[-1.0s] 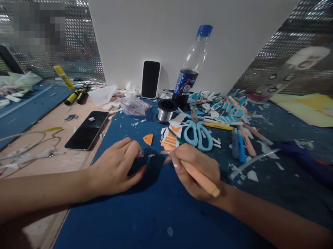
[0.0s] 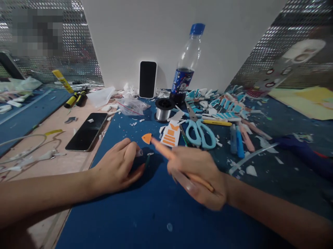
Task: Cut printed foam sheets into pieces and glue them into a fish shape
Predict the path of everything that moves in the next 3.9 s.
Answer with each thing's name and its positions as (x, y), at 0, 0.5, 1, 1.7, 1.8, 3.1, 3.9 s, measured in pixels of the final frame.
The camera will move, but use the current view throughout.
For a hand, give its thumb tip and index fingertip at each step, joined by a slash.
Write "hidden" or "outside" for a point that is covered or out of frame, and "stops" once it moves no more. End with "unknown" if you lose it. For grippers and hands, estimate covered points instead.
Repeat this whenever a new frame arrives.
orange marker: (180, 163) (169, 168) (153, 198) (153, 173) (145, 145) (138, 123) (138, 123)
dark gray marker: (233, 139) (233, 139) (233, 139) (233, 139) (233, 139) (202, 165) (189, 205)
translucent marker cap: (139, 153) (138, 158) hidden hidden hidden (124, 132) (124, 132)
translucent marker cap: hidden hidden hidden hidden hidden (158, 164) (132, 133)
left hand: (142, 161)/(141, 160) (141, 159)/(140, 161) (135, 184)/(132, 196) (130, 163)/(128, 169) (128, 147)/(126, 153) (140, 185)/(148, 156) (142, 144)/(138, 135)
right hand: (177, 178)/(173, 181) (182, 174)/(175, 195) (170, 198)/(143, 200) (169, 179)/(153, 162) (193, 134)/(177, 133) (180, 146)/(177, 175) (164, 199)/(184, 209)

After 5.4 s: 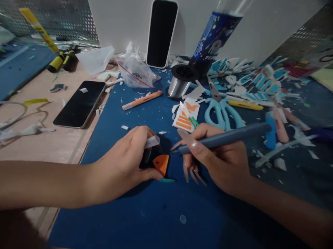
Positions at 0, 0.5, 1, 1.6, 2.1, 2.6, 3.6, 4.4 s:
orange foam fish head: (161, 164) (161, 163) (161, 164) (161, 163) (160, 164) (161, 164) (161, 163) (160, 149)
dark gray marker: (224, 138) (212, 145) (211, 146) (211, 147) (211, 147) (211, 147) (211, 150) (245, 137)
translucent marker cap: (152, 142) (155, 144) (155, 145) (155, 144) (155, 145) (155, 145) (155, 145) (151, 135)
left hand: (159, 173)/(154, 145) (160, 170)/(152, 149) (159, 170)/(153, 149) (159, 170)/(153, 149) (160, 169)/(153, 150) (160, 169)/(152, 150) (159, 169)/(152, 150) (155, 153)/(151, 137)
right hand: (185, 139)/(188, 147) (174, 149)/(185, 162) (172, 152)/(184, 164) (172, 151)/(185, 163) (172, 151)/(185, 163) (171, 151)/(187, 164) (172, 152)/(186, 165) (203, 128)/(200, 139)

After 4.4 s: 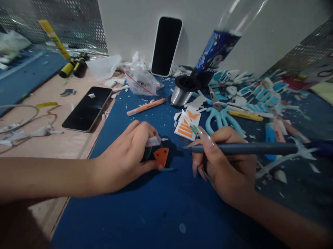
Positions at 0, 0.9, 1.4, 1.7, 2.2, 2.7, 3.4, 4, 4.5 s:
orange foam fish head: (162, 156) (153, 118) stops
dark gray marker: (242, 149) (216, 153) (200, 185) (212, 227) (247, 128) stops
white foam sheet with orange printed shapes: (187, 124) (187, 124) (187, 124) (187, 124) (187, 124) (187, 124) (198, 120) (165, 183) (168, 154)
green utility knife: (195, 131) (195, 131) (195, 131) (195, 131) (195, 131) (212, 140) (258, 130) (263, 127) (223, 152)
translucent marker cap: (153, 141) (156, 138) (160, 178) hidden hidden hidden hidden hidden hidden
left hand: (156, 158)/(153, 144) (154, 140)/(149, 145) (155, 178)/(156, 179) (185, 236)/(166, 215) (166, 151)/(165, 127) (180, 135)/(187, 120) (197, 127)/(206, 109) (163, 210)/(182, 175) (171, 194)/(172, 129)
right hand: (203, 138)/(200, 148) (214, 145)/(196, 144) (206, 212)/(197, 215) unknown

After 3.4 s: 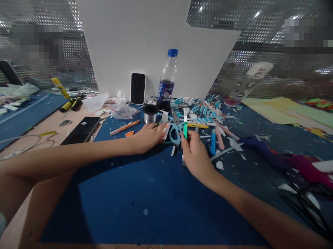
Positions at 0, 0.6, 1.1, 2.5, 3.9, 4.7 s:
white foam sheet with orange printed shapes: (164, 133) (138, 182) (141, 159) stops
green utility knife: (185, 133) (178, 130) (161, 147) (151, 160) stops
left hand: (162, 138)/(166, 124) (133, 198)/(143, 168) (138, 185)/(141, 140) (133, 173)/(148, 146) (134, 170)/(149, 147) (138, 173)/(150, 147)
right hand: (183, 136)/(183, 138) (176, 138)/(177, 141) (163, 151)/(160, 148) (178, 162)/(151, 159) (176, 164)/(149, 161) (178, 165)/(150, 159)

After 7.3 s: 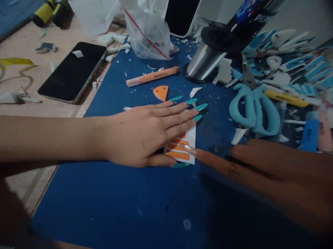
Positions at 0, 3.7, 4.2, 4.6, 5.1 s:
white foam sheet with orange printed shapes: (181, 140) (187, 159) (192, 189) (188, 186) (180, 180)
green utility knife: hidden hidden (286, 178) (271, 195) (270, 130)
left hand: (177, 165)/(200, 125) (175, 185)/(208, 139) outside/(192, 134) (186, 214)/(188, 156) outside/(207, 191)

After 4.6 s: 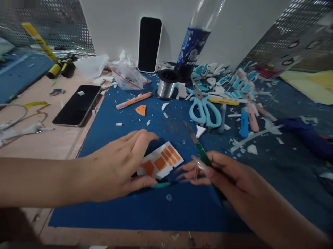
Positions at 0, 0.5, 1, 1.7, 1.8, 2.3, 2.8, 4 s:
green utility knife: (204, 156) (193, 121) (176, 128) (186, 120) (187, 119) (189, 116) (183, 124) (177, 139)
left hand: (160, 179)/(159, 145) (146, 221)/(170, 162) (159, 216)/(156, 135) (140, 197)/(170, 143) (134, 196)/(170, 146) (136, 193)/(154, 149) unknown
right hand: (202, 160)/(196, 171) (193, 129)/(184, 125) (188, 132)/(166, 121) (194, 123)/(176, 113) (194, 123)/(177, 112) (195, 121)/(181, 108) (199, 128)/(178, 118) (206, 141)/(173, 131)

